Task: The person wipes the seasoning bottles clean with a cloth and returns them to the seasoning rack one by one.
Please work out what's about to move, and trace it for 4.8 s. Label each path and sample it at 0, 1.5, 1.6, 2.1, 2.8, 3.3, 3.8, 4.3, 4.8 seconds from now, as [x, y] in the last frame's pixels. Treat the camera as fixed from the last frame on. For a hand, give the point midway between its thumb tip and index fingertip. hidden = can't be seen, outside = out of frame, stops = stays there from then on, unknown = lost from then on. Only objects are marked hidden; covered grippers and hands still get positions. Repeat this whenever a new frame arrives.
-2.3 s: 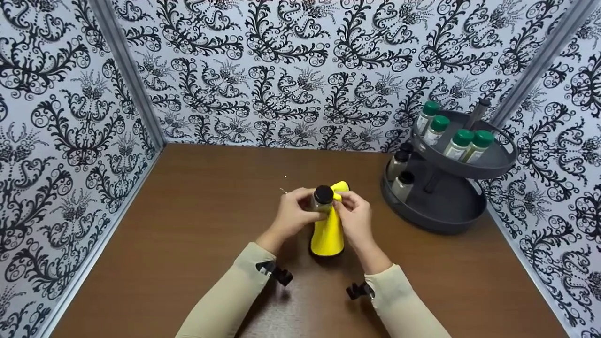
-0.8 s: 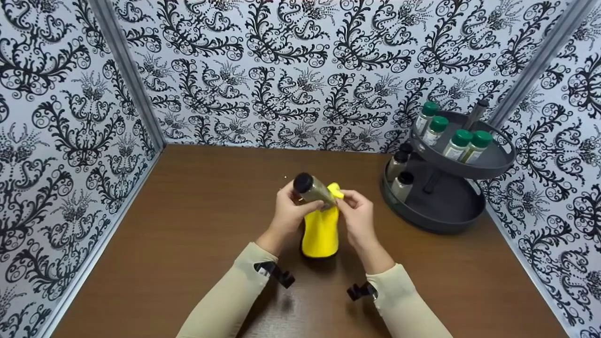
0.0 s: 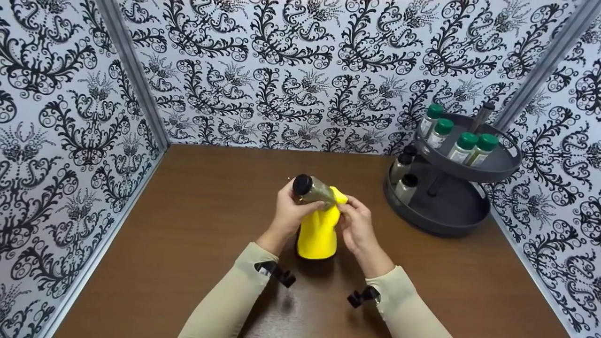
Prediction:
yellow cleaning cloth: [318, 230] [325, 232] [329, 232] [325, 229] [332, 233] [328, 231] [324, 231] [336, 224] [327, 229]

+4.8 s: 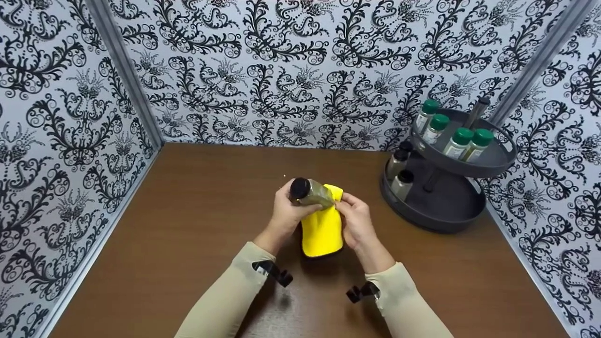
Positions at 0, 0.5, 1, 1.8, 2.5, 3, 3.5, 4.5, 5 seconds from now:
black-capped seasoning bottle: [312, 192] [308, 191] [285, 179] [296, 187] [300, 190] [311, 198] [343, 191] [402, 179] [408, 185]
left hand: [320, 196] [315, 195] [292, 185] [305, 193] [309, 197] [319, 204] [350, 198] [407, 184] [410, 189]
right hand: [334, 199] [332, 203] [344, 208] [406, 207] [417, 216] [415, 214] stops

